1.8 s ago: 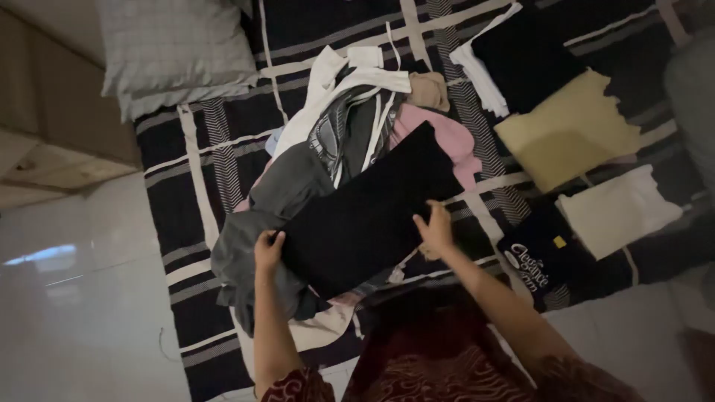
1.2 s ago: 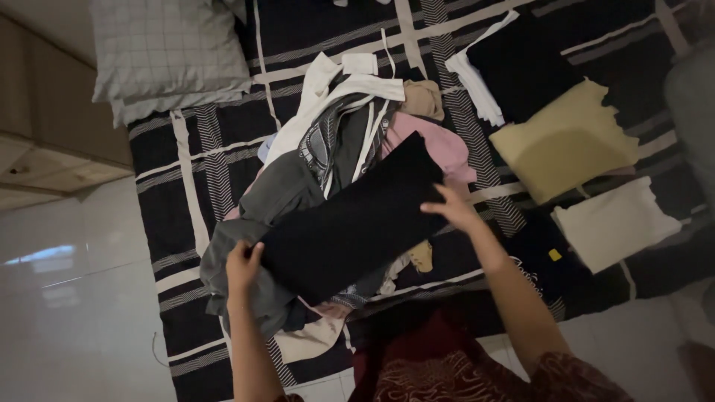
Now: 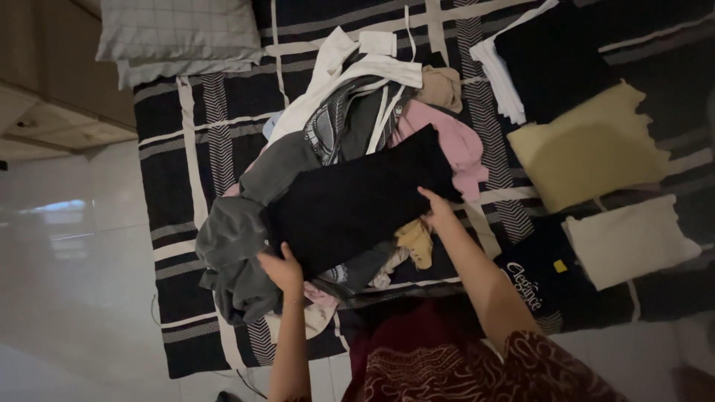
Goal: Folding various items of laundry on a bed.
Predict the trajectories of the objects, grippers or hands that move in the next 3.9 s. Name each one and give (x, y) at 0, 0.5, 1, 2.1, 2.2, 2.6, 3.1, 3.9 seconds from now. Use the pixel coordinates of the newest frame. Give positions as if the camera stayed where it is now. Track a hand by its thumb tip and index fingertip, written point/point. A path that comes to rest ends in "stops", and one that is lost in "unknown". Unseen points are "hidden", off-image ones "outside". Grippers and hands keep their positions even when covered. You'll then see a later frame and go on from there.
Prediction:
black garment: (357, 201) (361, 205) (344, 234) (346, 232) (347, 233) (347, 233) (352, 237) (365, 233)
left hand: (284, 240)/(259, 248) (287, 234)/(274, 247) (272, 254)/(251, 250) (395, 229)/(391, 227) (413, 251)/(408, 236) (409, 262)/(407, 243) (421, 261)/(418, 242) (283, 250)/(280, 257)
right hand: (416, 187)/(414, 186) (426, 191)/(444, 190) (437, 242)/(431, 242) (456, 246)/(458, 247) (454, 250)/(458, 249) (454, 249)/(462, 241) (434, 229)/(431, 216) (448, 230)/(459, 220)

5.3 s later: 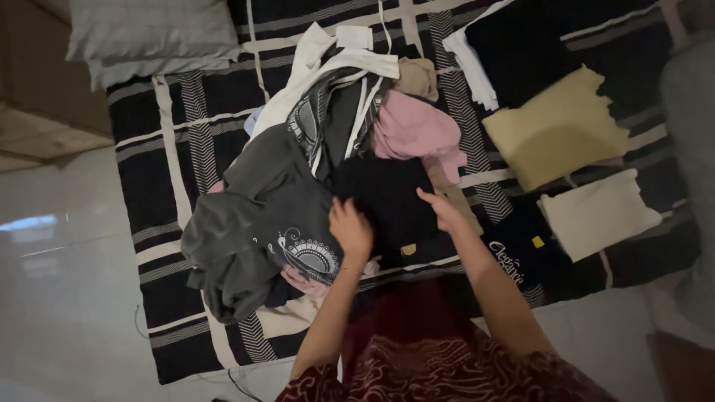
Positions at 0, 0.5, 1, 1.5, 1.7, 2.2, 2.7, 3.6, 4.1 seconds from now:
black garment: (385, 201) (384, 208) (432, 177) (352, 198) (337, 210) (349, 215) (353, 210) (468, 179) (535, 36)
left hand: (362, 214)/(355, 197) (366, 219)/(347, 217) (435, 217)/(424, 201) (272, 198)/(286, 200) (282, 225)/(309, 224) (328, 222)/(321, 223) (330, 218)/(330, 223) (417, 175)/(427, 188) (344, 168)/(320, 151)
right hand: (417, 190)/(409, 191) (407, 211)/(413, 199) (422, 199)/(412, 196) (367, 192)/(354, 180) (374, 200)/(363, 194) (386, 222)/(393, 204) (411, 210)/(398, 222) (477, 187)/(476, 175) (572, 34)/(561, 31)

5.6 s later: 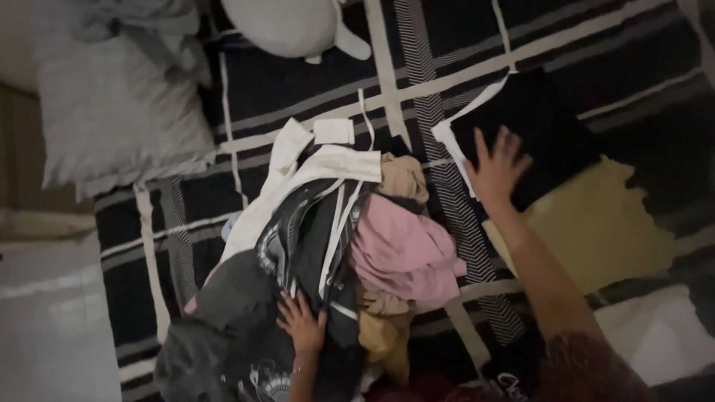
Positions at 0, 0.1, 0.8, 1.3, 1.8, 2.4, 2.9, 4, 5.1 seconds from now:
black garment: (525, 136) (512, 159) stops
mustard yellow floral garment: (383, 337) (383, 337) (383, 337) (390, 316) (387, 332) (388, 366) (371, 337) (363, 323) (352, 363)
left hand: (325, 306)/(295, 287) (323, 305)/(294, 287) (338, 331)/(316, 302) (280, 340)/(278, 330) (376, 351)/(346, 303) (332, 326)/(342, 291) (302, 277)/(311, 276) (262, 294)/(277, 285) (204, 307)/(232, 293)
right hand: (462, 160)/(478, 128) (467, 184)/(480, 153) (366, 332)/(361, 296) (398, 308)/(399, 300) (412, 306)/(407, 293) (490, 319)/(429, 287) (433, 322)/(430, 297) (460, 266)/(457, 261) (443, 317)/(445, 268)

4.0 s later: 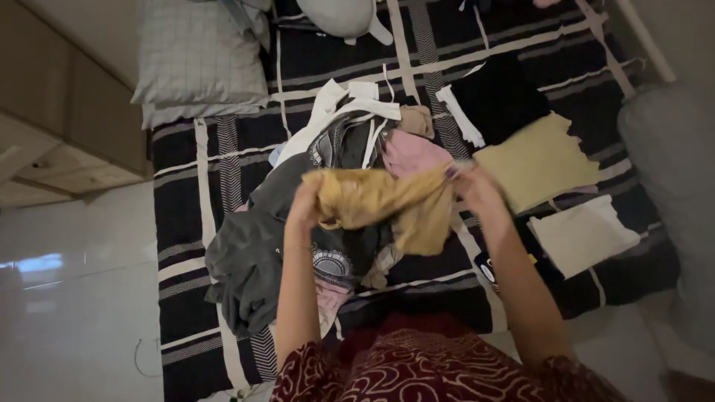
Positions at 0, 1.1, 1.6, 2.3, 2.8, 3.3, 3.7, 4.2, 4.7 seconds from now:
mustard yellow floral garment: (393, 201) (409, 159) (405, 143) (425, 124) (428, 103) (425, 117) (429, 146) (448, 182) (398, 143)
left hand: (319, 175)/(328, 175) (314, 122)/(324, 130) (294, 98)/(298, 96) (254, 87)/(208, 69) (249, 87)/(248, 46) (240, 82)/(244, 75) (310, 144)/(305, 123) (277, 175)/(275, 170) (220, 58)/(222, 50)
right hand: (463, 168)/(460, 165) (465, 136)/(466, 109) (535, 72)/(491, 85) (607, 40)/(601, 16) (660, 47)/(692, 1) (664, 51)/(661, 44) (583, 81)/(583, 86) (657, 171)/(660, 161) outside

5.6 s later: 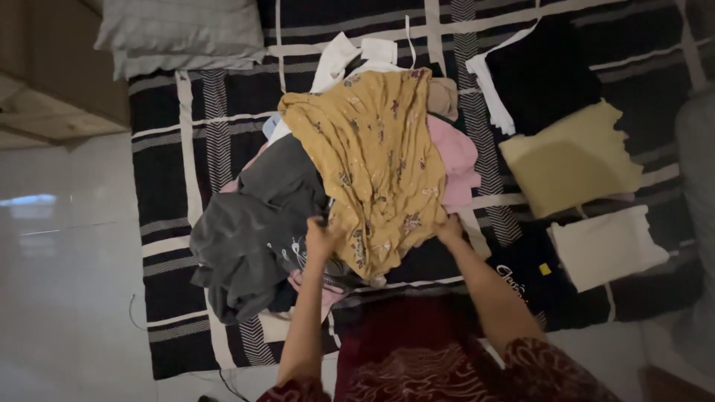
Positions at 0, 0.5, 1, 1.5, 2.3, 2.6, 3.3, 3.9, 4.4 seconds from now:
mustard yellow floral garment: (374, 168) (378, 180) (381, 205) (381, 205) (385, 218) (382, 219) (378, 203) (369, 204) (369, 203)
left hand: (343, 222)/(319, 218) (297, 242)/(305, 240) (322, 309)/(316, 308) (316, 261)/(300, 267) (384, 231)/(375, 232) (367, 255)/(370, 257) (387, 281)/(371, 277) (311, 278)/(296, 285) (303, 289)/(296, 295)
right hand: (431, 221)/(447, 213) (491, 221)/(490, 217) (486, 267)/(488, 265) (461, 252)/(465, 244) (411, 226)/(410, 223) (441, 237)/(445, 232) (427, 256)/(429, 246) (464, 271)/(474, 268) (467, 275)/(472, 272)

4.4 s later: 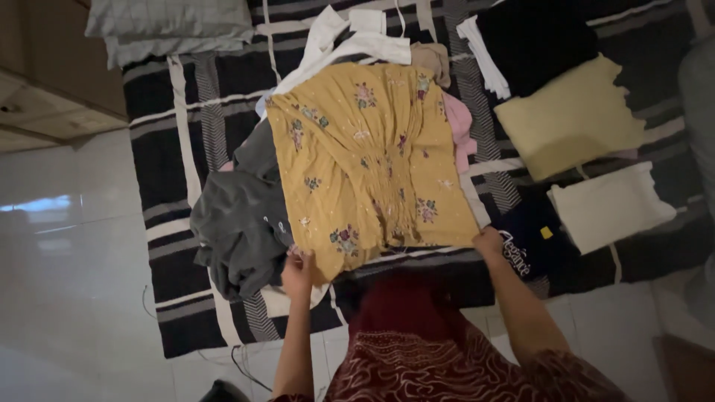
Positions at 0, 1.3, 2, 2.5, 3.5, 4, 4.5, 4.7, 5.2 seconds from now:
mustard yellow floral garment: (371, 165) (386, 193) (386, 198) (394, 199) (426, 230) (486, 203) (521, 170) (523, 177) (529, 154)
left hand: (309, 251)/(302, 259) (268, 129)/(275, 136) (263, 131)/(262, 137) (281, 152)/(272, 151) (409, 207)/(412, 184) (393, 181)/(380, 166) (409, 209)/(395, 180) (405, 169)/(389, 152) (456, 67)/(440, 48)
right hand: (475, 234)/(480, 232) (455, 102)/(457, 101) (476, 91)/(476, 88) (496, 106)/(500, 104) (463, 171)/(465, 164) (604, 130)/(610, 121) outside outside outside

